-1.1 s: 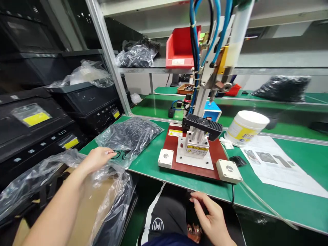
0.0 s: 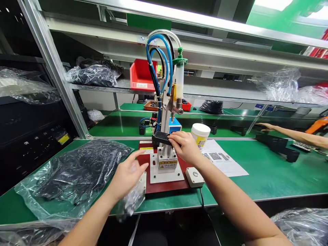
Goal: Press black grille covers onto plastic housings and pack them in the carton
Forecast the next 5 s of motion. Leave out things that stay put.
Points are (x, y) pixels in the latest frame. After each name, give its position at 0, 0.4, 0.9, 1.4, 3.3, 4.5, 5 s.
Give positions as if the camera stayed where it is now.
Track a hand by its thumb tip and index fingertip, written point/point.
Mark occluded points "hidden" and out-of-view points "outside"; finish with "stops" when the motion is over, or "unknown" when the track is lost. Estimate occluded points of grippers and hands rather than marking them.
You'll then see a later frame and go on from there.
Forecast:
crumpled clear plastic bag: (132, 200) (141, 172) (140, 174) (141, 173) hidden hidden hidden
left hand: (148, 163)/(146, 152) (160, 149)/(161, 134) stops
right hand: (170, 140)/(167, 139) (169, 144)/(167, 134) (166, 148)/(165, 137) (165, 150)/(165, 135) (184, 186)/(192, 180) outside outside

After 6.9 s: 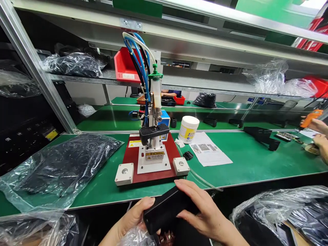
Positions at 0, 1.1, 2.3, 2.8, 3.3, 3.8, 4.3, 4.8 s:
black grille cover: (155, 131) (155, 131) (153, 132) (155, 133) (155, 133) (152, 142) (157, 196) hidden
black plastic housing: (168, 208) (154, 125) (154, 125) (156, 127) (156, 127) (154, 133) (156, 182) (152, 173)
crumpled clear plastic bag: hidden (129, 141) (141, 141) (138, 146) (137, 149) (129, 163) (143, 222) (145, 230)
right hand: (179, 212)/(177, 184) (160, 129)/(162, 120) (165, 127)/(160, 130) (167, 131)/(168, 120) (162, 133)/(165, 125) (166, 141)/(163, 127) (174, 179)/(163, 160) (167, 177)/(165, 160)

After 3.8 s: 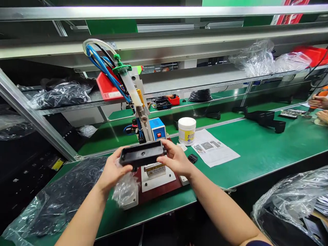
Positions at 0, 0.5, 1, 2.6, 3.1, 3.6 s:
black grille cover: (144, 161) (157, 224) hidden (120, 152) (124, 154) (121, 155)
black plastic housing: (143, 154) (151, 211) (148, 198) (119, 147) (123, 149) (120, 150)
crumpled clear plastic bag: (126, 189) outside outside (124, 170) (124, 173) (105, 192)
left hand: (133, 166)/(132, 148) outside/(143, 194) (153, 238)/(130, 203) (122, 151)/(117, 147) (124, 151)/(122, 150) (89, 168)/(87, 170)
right hand: (157, 158)/(153, 141) (173, 199)/(160, 177) (168, 195)/(163, 175) unknown

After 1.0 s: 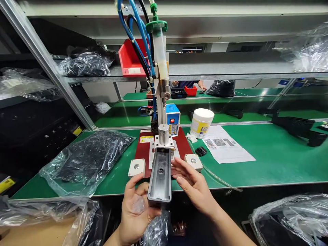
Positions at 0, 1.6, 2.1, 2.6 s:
black plastic housing: (161, 174) (132, 126) stops
crumpled clear plastic bag: (155, 230) (134, 147) (133, 150) (117, 161)
left hand: (160, 209)/(142, 175) (135, 130)/(130, 125) (136, 130)/(134, 130) (106, 138)/(104, 139)

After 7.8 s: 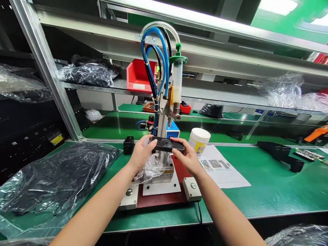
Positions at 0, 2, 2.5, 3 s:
crumpled clear plastic bag: (150, 169) outside outside outside
left hand: (156, 141)/(155, 138) (63, 205)/(66, 201) (50, 203)/(41, 213) outside

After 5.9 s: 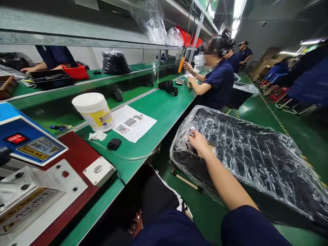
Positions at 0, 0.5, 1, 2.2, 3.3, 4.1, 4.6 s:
black plastic housing: (192, 137) (196, 134) (125, 171) outside outside outside outside
right hand: (186, 137)/(187, 135) (191, 137)/(197, 133) (128, 168)/(120, 164) outside outside outside outside

